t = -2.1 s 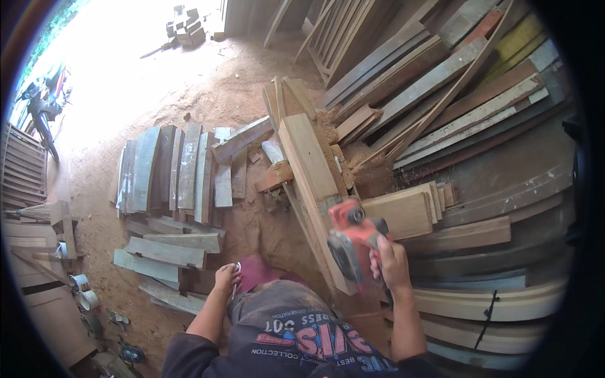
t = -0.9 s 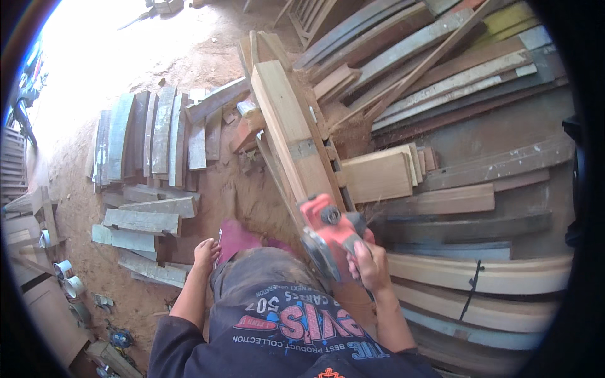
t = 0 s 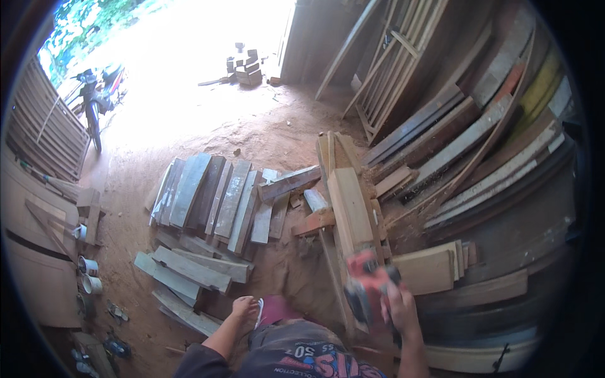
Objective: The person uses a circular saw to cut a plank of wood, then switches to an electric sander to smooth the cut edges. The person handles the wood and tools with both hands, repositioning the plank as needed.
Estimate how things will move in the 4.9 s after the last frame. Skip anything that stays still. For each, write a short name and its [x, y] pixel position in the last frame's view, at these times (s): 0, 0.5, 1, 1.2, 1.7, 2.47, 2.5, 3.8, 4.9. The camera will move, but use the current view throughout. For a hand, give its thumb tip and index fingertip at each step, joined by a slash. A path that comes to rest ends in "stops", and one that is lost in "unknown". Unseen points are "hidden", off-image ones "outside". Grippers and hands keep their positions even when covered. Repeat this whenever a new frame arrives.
red electric hand planer: [371, 289] [373, 307] [350, 168] [359, 208] [385, 342] [352, 169] [352, 174] [377, 333] [354, 200]
left hand: [252, 296]/[253, 296] [262, 296]/[263, 296] [236, 298]/[238, 300] [238, 294]/[241, 297] [266, 299]/[266, 301] [232, 288]/[233, 289] [231, 287]/[231, 288] [256, 318]/[257, 318] [239, 306]/[240, 306]
right hand: [392, 287]/[385, 303] [393, 307]/[383, 324] [359, 134]/[355, 153] [374, 185]/[369, 207] [402, 352]/[391, 365] [363, 140]/[358, 161] [363, 142]/[358, 162] [397, 335]/[386, 349] [368, 167]/[362, 190]

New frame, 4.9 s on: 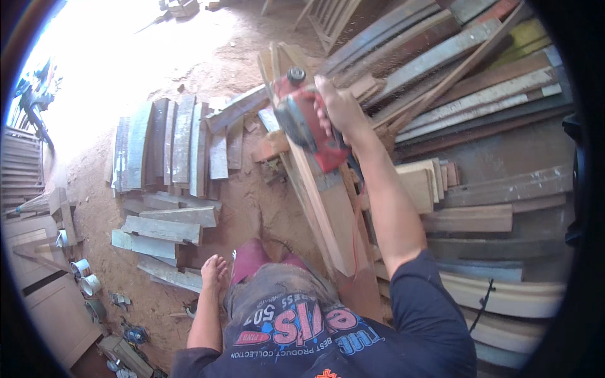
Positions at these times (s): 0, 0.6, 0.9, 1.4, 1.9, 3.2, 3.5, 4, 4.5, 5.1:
red electric hand planer: [307, 121] [364, 249] [321, 135] [332, 179] [357, 271] [371, 283] [354, 221] [302, 86] [372, 270] [382, 312]
left hand: [215, 256]/[216, 254] [237, 246]/[238, 245] [216, 250]/[217, 249] [216, 259]/[217, 258] [240, 257]/[241, 255] [241, 250]/[242, 250] [226, 250]/[228, 250] [209, 252]/[211, 251] [283, 212]/[277, 201] [348, 229]/[316, 193]
right hand: [322, 79]/[317, 107] [386, 254]/[377, 271] [337, 101]/[329, 128] [352, 155]/[345, 180] [377, 281]/[368, 295] [391, 293]/[382, 307] [378, 220]/[370, 242] [312, 43]/[308, 69] [395, 273]/[380, 284] [393, 312]/[381, 317]

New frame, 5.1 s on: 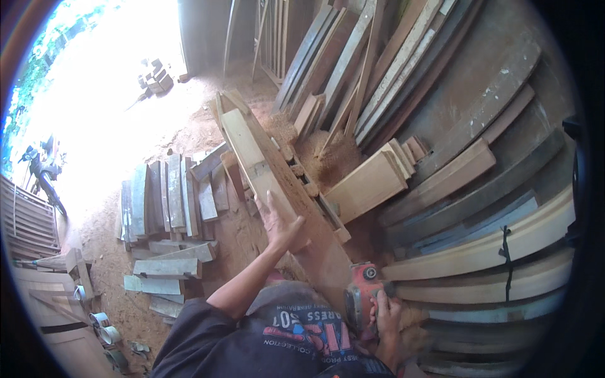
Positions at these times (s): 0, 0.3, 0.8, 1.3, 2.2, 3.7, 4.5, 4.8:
red electric hand planer: [369, 295] [363, 276] [348, 277] [347, 276] [342, 275] [349, 276] [286, 185] [251, 112]
thick pale wooden plank with a grey patch: [260, 174] [260, 181] [263, 170] [258, 132] [261, 137] [269, 173] [262, 167] [272, 168]
left hand: [304, 217]/[263, 189] [281, 234]/[254, 220] [271, 218]/[281, 214] [283, 154]/[258, 142] [275, 163]/[253, 149] [301, 247]/[273, 218] [266, 203]/[257, 177] [271, 199]/[264, 176]
right hand: [381, 291]/[372, 302] [372, 277]/[364, 287] [357, 276]/[352, 286] [357, 270]/[352, 282] [351, 273]/[344, 282] [364, 281]/[353, 288] [302, 170]/[302, 192] [255, 81]/[258, 100]

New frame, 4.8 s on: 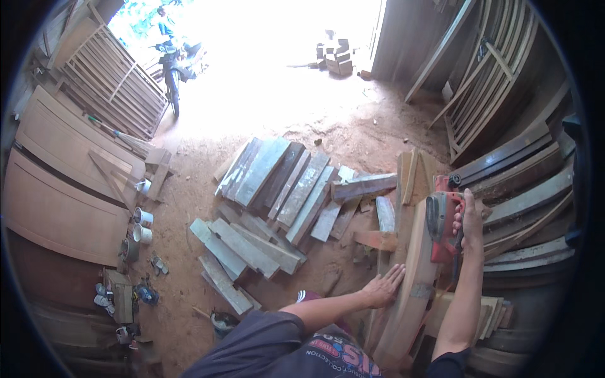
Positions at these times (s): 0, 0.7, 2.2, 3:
red electric hand planer: [444, 219] [399, 363] [407, 345] [423, 286]
thick pale wooden plank with a grey patch: [418, 283] [410, 279] [411, 277] [403, 288]
right hand: [470, 192]/[458, 212] [407, 377]/outside [418, 358]/[402, 370] [446, 277]/[430, 294]

